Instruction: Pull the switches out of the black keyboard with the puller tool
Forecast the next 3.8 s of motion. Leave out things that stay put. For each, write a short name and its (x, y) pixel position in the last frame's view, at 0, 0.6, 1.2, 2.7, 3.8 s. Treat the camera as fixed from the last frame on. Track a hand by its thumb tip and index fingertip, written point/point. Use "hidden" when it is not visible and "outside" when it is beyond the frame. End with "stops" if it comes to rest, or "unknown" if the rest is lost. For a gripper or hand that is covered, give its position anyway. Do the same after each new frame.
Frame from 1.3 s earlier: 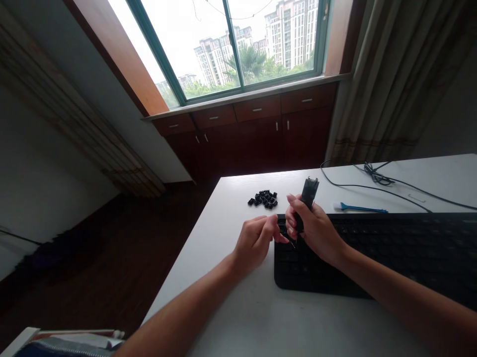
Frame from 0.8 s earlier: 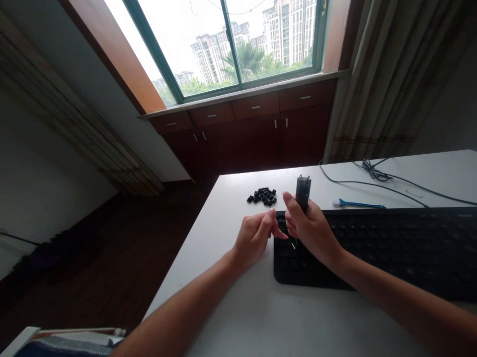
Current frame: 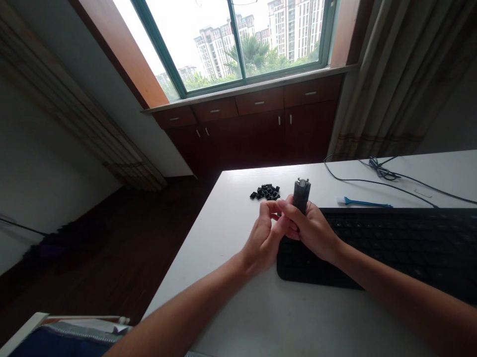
black keycap and switch puller tool: (300, 198) (285, 206) (299, 205) (317, 193) (287, 201)
left hand: (285, 212)/(285, 210) (318, 245)/(293, 204) (312, 238)/(294, 205) (324, 268)/(298, 203) (309, 234)/(293, 201)
right hand: (282, 202)/(291, 218) (270, 207)/(281, 224) (280, 206)/(291, 228) (291, 197)/(304, 220) (273, 208)/(278, 213)

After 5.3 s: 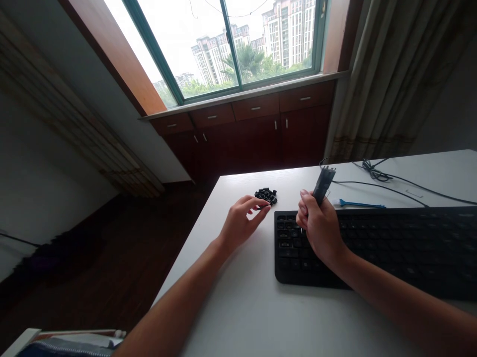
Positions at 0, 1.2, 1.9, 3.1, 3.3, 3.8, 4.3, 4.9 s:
black keycap and switch puller tool: (320, 191) (314, 191) (312, 190) (324, 189) (314, 200) (317, 206) (320, 212) (311, 211)
left hand: (269, 210)/(271, 207) (263, 206)/(258, 209) (268, 211)/(271, 206) (293, 293)/(298, 212) (296, 292)/(299, 213) (300, 291)/(299, 216) (303, 265)/(296, 245) (307, 258)/(303, 246)
right hand: (300, 191)/(305, 202) (295, 194)/(300, 205) (293, 195)/(299, 207) (309, 192)/(306, 190) (302, 200)/(306, 212) (303, 205)/(307, 220) (305, 215)/(307, 223) (299, 220)/(298, 226)

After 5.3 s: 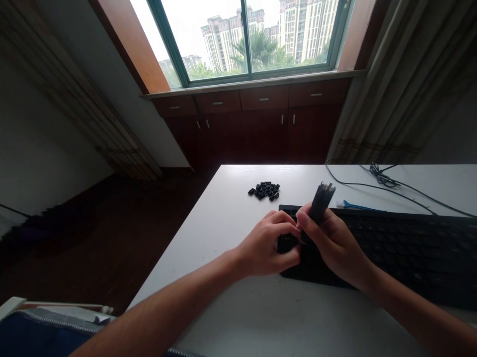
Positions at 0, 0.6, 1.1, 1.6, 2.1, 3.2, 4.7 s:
black keycap and switch puller tool: (319, 205) (306, 199) (306, 204) (315, 208) (328, 190) (329, 191) (323, 201)
left hand: (301, 252)/(304, 244) (299, 252)/(300, 239) (311, 262)/(321, 225) (312, 253)/(323, 225) (307, 252)/(311, 223) (256, 194)/(258, 192) (298, 261)/(287, 246)
right hand: (301, 219)/(300, 226) (287, 201)/(297, 228) (287, 202)/(298, 230) (294, 204)/(304, 229) (309, 183)/(311, 213) (311, 183)/(311, 211) (304, 200)/(309, 218)

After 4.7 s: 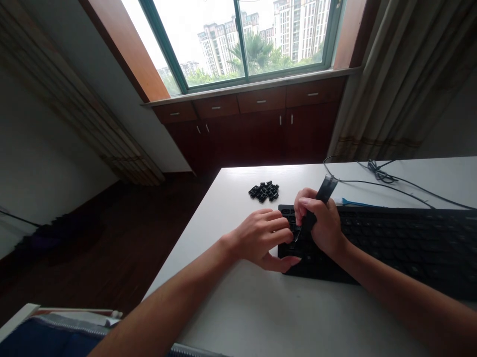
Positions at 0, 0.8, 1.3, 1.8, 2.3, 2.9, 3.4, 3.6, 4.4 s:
black keycap and switch puller tool: (319, 199) (316, 200) (314, 195) (314, 199) (316, 201) (313, 201) (311, 212) (322, 213) (319, 218)
left hand: (298, 259)/(287, 245) (293, 240)/(292, 235) (265, 189)/(272, 204) (250, 199)/(268, 211) (280, 234)/(278, 226) (294, 238)/(290, 237) (295, 254)/(285, 246) (291, 263)/(281, 248) (288, 262)/(285, 252)
right hand: (301, 199)/(306, 216) (300, 200)/(298, 212) (298, 190)/(298, 205) (299, 192)/(300, 207) (300, 200)/(297, 207) (297, 197)/(296, 205) (288, 208)/(291, 230) (296, 207)/(298, 230) (291, 218)/(298, 243)

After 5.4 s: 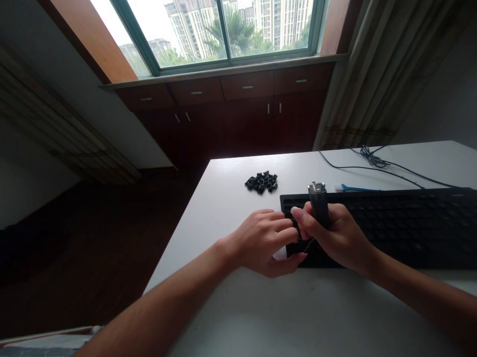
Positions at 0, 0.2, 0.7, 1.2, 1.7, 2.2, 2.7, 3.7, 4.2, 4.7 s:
black keycap and switch puller tool: (320, 206) (313, 198) (307, 209) (317, 209) (320, 207) (329, 182) (329, 182) (323, 182) (327, 177) (338, 188)
left hand: (303, 257)/(293, 247) (298, 257)/(293, 247) (314, 268)/(323, 232) (312, 256)/(323, 221) (308, 254)/(321, 215) (309, 246)/(312, 223) (294, 232)/(294, 221) (257, 192)/(251, 191) (276, 192)/(278, 193) (312, 251)/(310, 239)
right hand: (294, 213)/(307, 236) (291, 205)/(305, 231) (285, 212)/(307, 232) (294, 211)/(311, 234) (297, 205)/(309, 232) (313, 173)/(316, 203) (314, 172)/(317, 198) (308, 173)/(312, 201) (310, 171)/(314, 197) (320, 197)/(328, 215)

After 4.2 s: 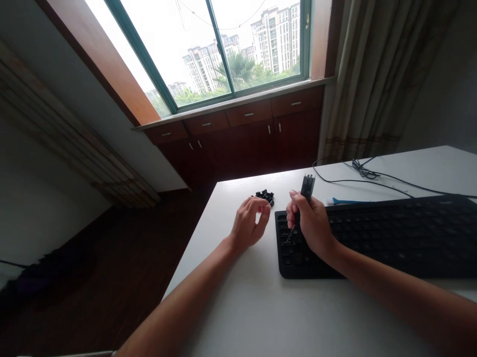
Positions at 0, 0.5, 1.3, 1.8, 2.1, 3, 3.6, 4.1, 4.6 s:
black keycap and switch puller tool: (305, 195) (310, 205) (325, 212) (326, 215) (322, 211) (309, 207) (306, 213) (291, 222) (318, 222)
left hand: (268, 210)/(270, 210) (300, 263)/(299, 252) (309, 262)/(301, 248) (300, 255)/(295, 252) (303, 255)/(293, 251) (303, 268)/(296, 262) (300, 268)/(299, 262) (294, 253)/(287, 214) (356, 308)/(305, 218)
right hand: (290, 192)/(296, 213) (296, 214)/(304, 228) (300, 213)/(312, 235) (293, 222)/(301, 234) (301, 212)/(307, 231) (293, 212)/(299, 226) (290, 224)/(293, 232) (282, 242)/(285, 252) (295, 228)/(299, 249)

